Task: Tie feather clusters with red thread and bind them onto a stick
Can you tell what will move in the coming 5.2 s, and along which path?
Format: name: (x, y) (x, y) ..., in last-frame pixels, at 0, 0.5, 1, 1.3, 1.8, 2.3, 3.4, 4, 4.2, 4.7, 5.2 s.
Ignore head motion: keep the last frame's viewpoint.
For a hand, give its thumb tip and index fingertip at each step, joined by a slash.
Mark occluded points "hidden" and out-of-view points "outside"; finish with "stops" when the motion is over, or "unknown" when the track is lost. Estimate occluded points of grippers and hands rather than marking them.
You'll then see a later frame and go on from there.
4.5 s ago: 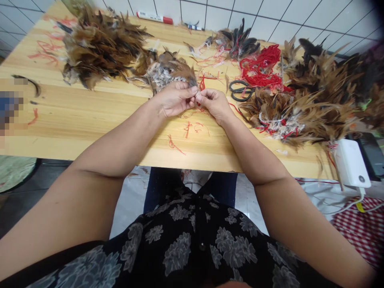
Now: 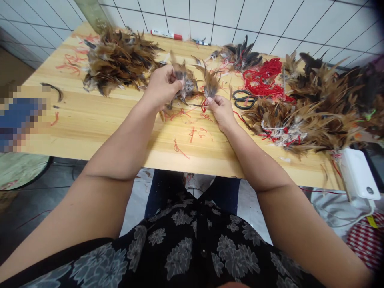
small bunch of brown feathers: (211, 84) (204, 88) (206, 89) (205, 89) (205, 89) (205, 89) (195, 87) (194, 85) (195, 85) (201, 92) (217, 81)
left hand: (188, 84)/(182, 81) (203, 107)/(198, 102) (204, 103)/(196, 97) unknown
right hand: (199, 92)/(206, 104) (195, 98)/(204, 107) (191, 99)/(203, 107) (191, 101)/(202, 108) (192, 106)/(198, 109) (189, 102)/(199, 108) (190, 100)/(204, 108) (191, 97)/(203, 107) (193, 95)/(203, 103) (193, 104)/(204, 110) (209, 88)/(208, 102)

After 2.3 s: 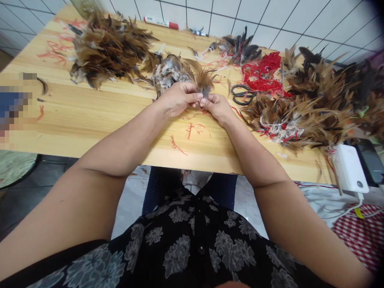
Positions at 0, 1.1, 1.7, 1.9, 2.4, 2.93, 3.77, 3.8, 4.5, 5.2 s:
small bunch of brown feathers: (203, 82) (193, 80) (191, 79) (193, 79) (198, 86) (215, 75) (209, 77) (209, 77) (206, 78) (205, 84)
left hand: (211, 96)/(197, 95) (208, 89)/(194, 94) (208, 87)/(195, 93) (209, 88)/(193, 92) (209, 100)/(194, 96) (179, 80)/(167, 83) (202, 86)/(188, 87) (203, 87)/(189, 87) (209, 96)/(196, 95) (209, 99)/(200, 97)
right hand: (186, 96)/(197, 103) (187, 94)/(202, 103) (188, 91)/(201, 102) (191, 89)/(201, 98) (191, 99)/(202, 105) (207, 82)/(206, 96) (198, 81)/(202, 98) (197, 82)/(202, 98) (192, 93)/(201, 101) (191, 98)/(202, 106)

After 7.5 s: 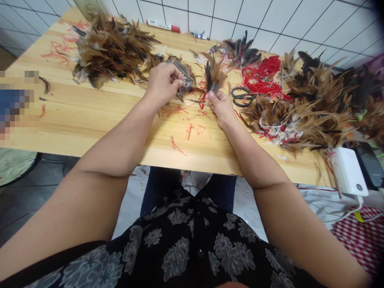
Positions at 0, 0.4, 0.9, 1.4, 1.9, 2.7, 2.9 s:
small bunch of brown feathers: (214, 78) (214, 77) (213, 77) (203, 80) (205, 84) stops
left hand: (191, 84)/(180, 81) (187, 95)/(181, 92) (194, 91)/(188, 89) (204, 99)/(196, 94) (206, 99)/(194, 94) unknown
right hand: (204, 85)/(203, 98) (203, 84)/(206, 97) (204, 84)/(204, 99) (195, 91)/(201, 102) (189, 97)/(199, 104) stops

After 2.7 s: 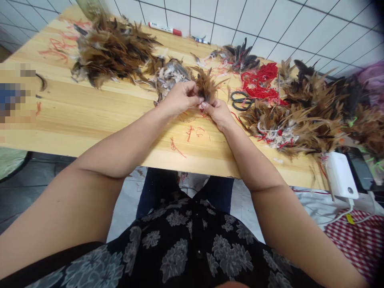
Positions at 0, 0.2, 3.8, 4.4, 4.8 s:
small bunch of brown feathers: (206, 87) (206, 86) hidden hidden (212, 77)

